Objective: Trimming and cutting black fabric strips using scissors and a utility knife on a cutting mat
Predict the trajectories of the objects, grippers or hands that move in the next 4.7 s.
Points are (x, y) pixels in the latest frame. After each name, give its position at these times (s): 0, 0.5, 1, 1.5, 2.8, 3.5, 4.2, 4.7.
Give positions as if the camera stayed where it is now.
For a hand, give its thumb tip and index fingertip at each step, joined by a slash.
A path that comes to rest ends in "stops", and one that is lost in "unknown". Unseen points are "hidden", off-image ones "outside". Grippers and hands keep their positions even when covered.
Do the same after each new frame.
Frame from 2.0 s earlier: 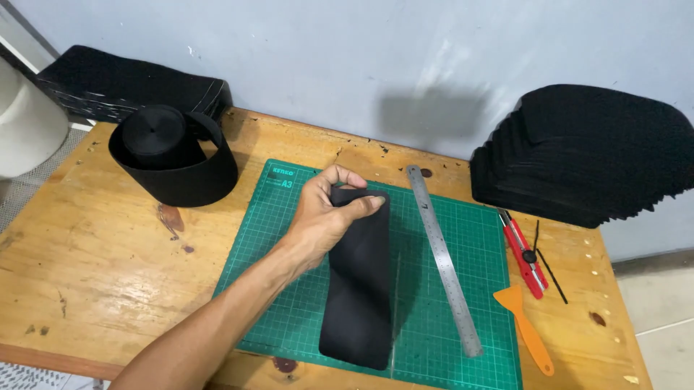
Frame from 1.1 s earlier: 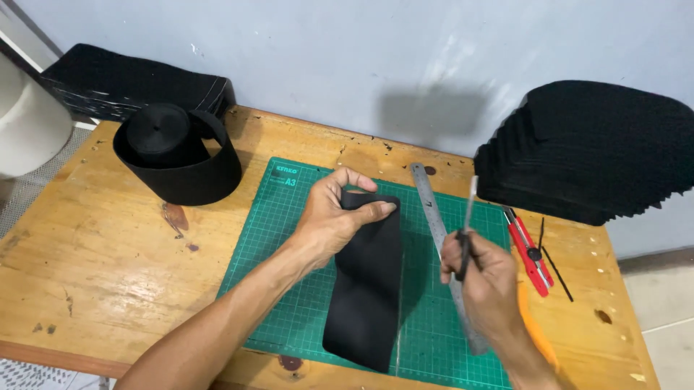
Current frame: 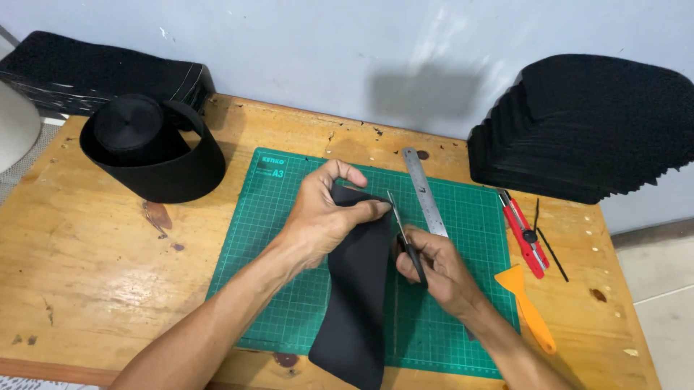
short black fabric piece: (356, 287) (355, 288) (355, 289) (350, 284) (364, 275) (342, 276) (374, 274) (365, 275)
black-handled scissors: (407, 241) (402, 241) (402, 241) (402, 246) (464, 202) (411, 223) (435, 218) (435, 224)
left hand: (381, 209)/(366, 187) (376, 210)/(362, 188) (375, 212)/(363, 191) (374, 214)/(363, 191) (392, 220)/(379, 200) (382, 204)/(383, 199) (403, 248)/(391, 226) (405, 251)/(399, 235)
right hand: (393, 256)/(402, 273) (388, 256)/(403, 279) (388, 259)/(403, 280) (388, 259)/(410, 275) (438, 214)/(449, 193) (389, 248)/(398, 227) (410, 234)/(423, 214) (410, 233)/(424, 218)

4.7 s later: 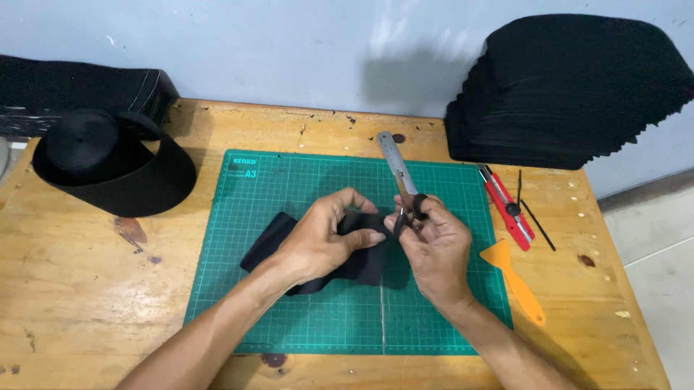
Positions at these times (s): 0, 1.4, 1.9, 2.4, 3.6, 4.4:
short black fabric piece: (342, 268) (320, 238) (323, 246) (335, 255) (337, 257) (332, 252)
black-handled scissors: (408, 208) (380, 236) stops
left hand: (380, 239)/(373, 223) (348, 192)/(350, 200) (353, 196)/(352, 207) (359, 198)/(358, 211) (359, 198)/(363, 208) (359, 201)/(364, 210)
right hand: (384, 220)/(397, 203) (376, 250)/(378, 266) (373, 254)/(375, 267) (367, 251)/(375, 266) (366, 251)/(374, 270) (366, 256)/(370, 271)

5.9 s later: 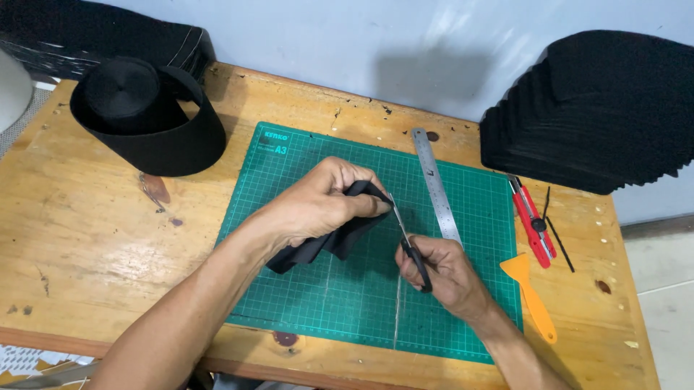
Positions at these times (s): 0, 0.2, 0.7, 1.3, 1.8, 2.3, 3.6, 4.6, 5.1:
short black fabric piece: (338, 238) (334, 239) (327, 238) (335, 238) (333, 237) (333, 237) (370, 246) (365, 271) (413, 237)
black-handled scissors: (409, 242) (408, 242) (413, 237) (412, 240) (405, 242) (406, 243) (446, 211) (506, 191) (504, 191)
left hand: (380, 206)/(385, 212) (378, 207)/(381, 212) (372, 209)/(371, 216) (378, 206)/(381, 214) (378, 206)/(378, 213) (376, 206)/(378, 214) (402, 200)/(397, 180) (404, 226)/(410, 224) (377, 241)/(376, 228)
right hand: (395, 257)/(407, 279) (394, 259)/(409, 281) (400, 251)/(415, 273) (400, 260)/(406, 273) (388, 262)/(409, 281) (389, 263)/(411, 281) (422, 233)/(449, 209) (472, 202)/(500, 193) (476, 213)/(515, 193)

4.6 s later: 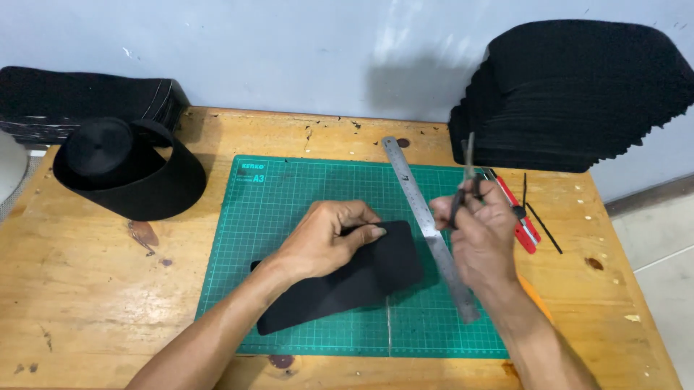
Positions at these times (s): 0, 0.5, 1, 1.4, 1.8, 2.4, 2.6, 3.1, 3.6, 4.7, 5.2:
short black fabric piece: (345, 282) (386, 244) (387, 200) (387, 201) (380, 190) (398, 175) (410, 177) (517, 133) (571, 66) (546, 60) (546, 60)
black-handled scissors: (467, 184) (466, 185) (508, 176) (502, 173) (522, 172) (513, 167) (538, 161) outside outside outside (478, 223)
left hand: (375, 232)/(381, 230) (351, 251)/(350, 239) (316, 168)/(299, 178) (314, 165)/(294, 180) (309, 165)/(306, 152) (320, 171)/(306, 138) (334, 177)/(326, 169) (449, 122)/(429, 104) (562, 43)/(541, 35) (549, 88)/(518, 39) (377, 175)/(373, 157)
right hand: (437, 199)/(464, 187) (444, 210)/(478, 185) (475, 190)/(500, 180) (469, 192)/(494, 181) (492, 177)/(496, 180) (487, 189)/(530, 177) (502, 182)/(549, 172) (666, 123)/outside outside outside (464, 238)/(496, 241)

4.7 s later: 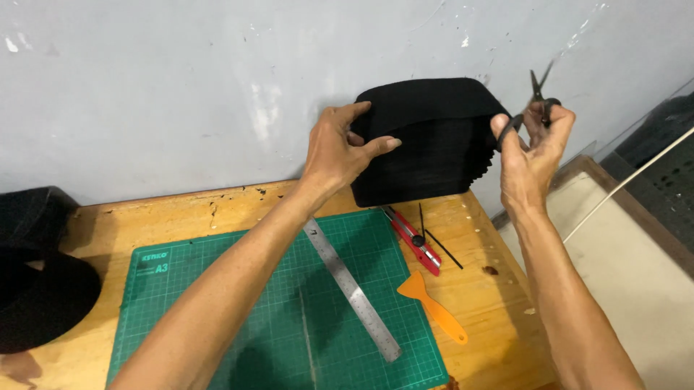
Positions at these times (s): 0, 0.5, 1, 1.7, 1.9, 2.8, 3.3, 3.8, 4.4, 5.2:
black-handled scissors: (537, 105) (384, 260) (381, 247) (379, 253) stops
roll of black fabric: (38, 296) (38, 296) (38, 296) outside outside outside outside outside outside outside
left hand: (393, 142)/(365, 106) (281, 238)/(275, 221) (146, 287)/(111, 267) (155, 357)/(164, 355) (151, 366)/(160, 361) (3, 332)/outside (2, 345)/outside outside outside (41, 386)/(75, 324)
right hand: (500, 119)/(533, 114) (373, 278)/(403, 273) (382, 270)/(392, 261) (277, 349)/(242, 296) (270, 348)/(236, 285) (330, 361)/(307, 352) (351, 360)/(330, 349) (356, 363)/(341, 344) (343, 359)/(339, 347) (345, 354)/(347, 341)

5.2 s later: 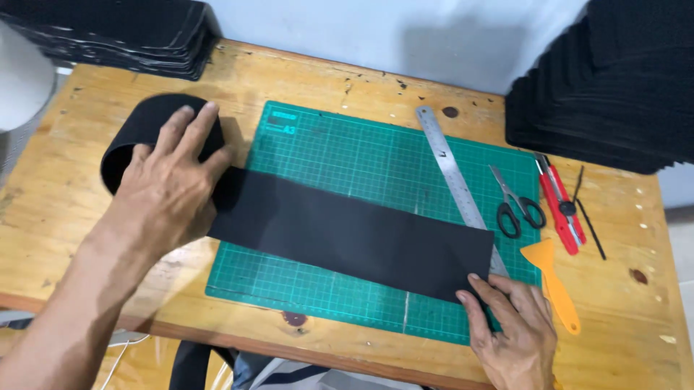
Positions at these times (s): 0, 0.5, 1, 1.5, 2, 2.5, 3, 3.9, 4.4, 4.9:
black-handled scissors: (512, 202) (512, 202) (512, 202) (512, 202) (512, 202) (512, 202) (512, 202) (512, 202) (512, 202) (520, 188)
roll of black fabric: (163, 135) (136, 131) (138, 114) (298, 224) (295, 219) (310, 218) (317, 226) (330, 228) stops
steel ruler: (463, 200) (463, 200) (463, 200) (463, 200) (487, 198) (508, 191) (508, 191) (508, 191) (508, 191) (516, 186)
orange plastic scraper: (552, 284) (552, 284) (552, 284) (552, 284) (566, 273) (590, 271) (590, 271) (590, 271) (590, 271) (602, 271)
left hand: (193, 196)/(225, 153) (150, 113)/(128, 88) (152, 90)/(107, 49) unknown
right hand: (462, 289)/(469, 278) (462, 288)/(472, 277) (466, 292)/(473, 279) (472, 293)/(483, 277) (513, 290)/(524, 256) (490, 276)/(527, 239) (501, 276)/(508, 271) (509, 292)/(508, 267) (508, 287)/(511, 254) (509, 283)/(515, 241)

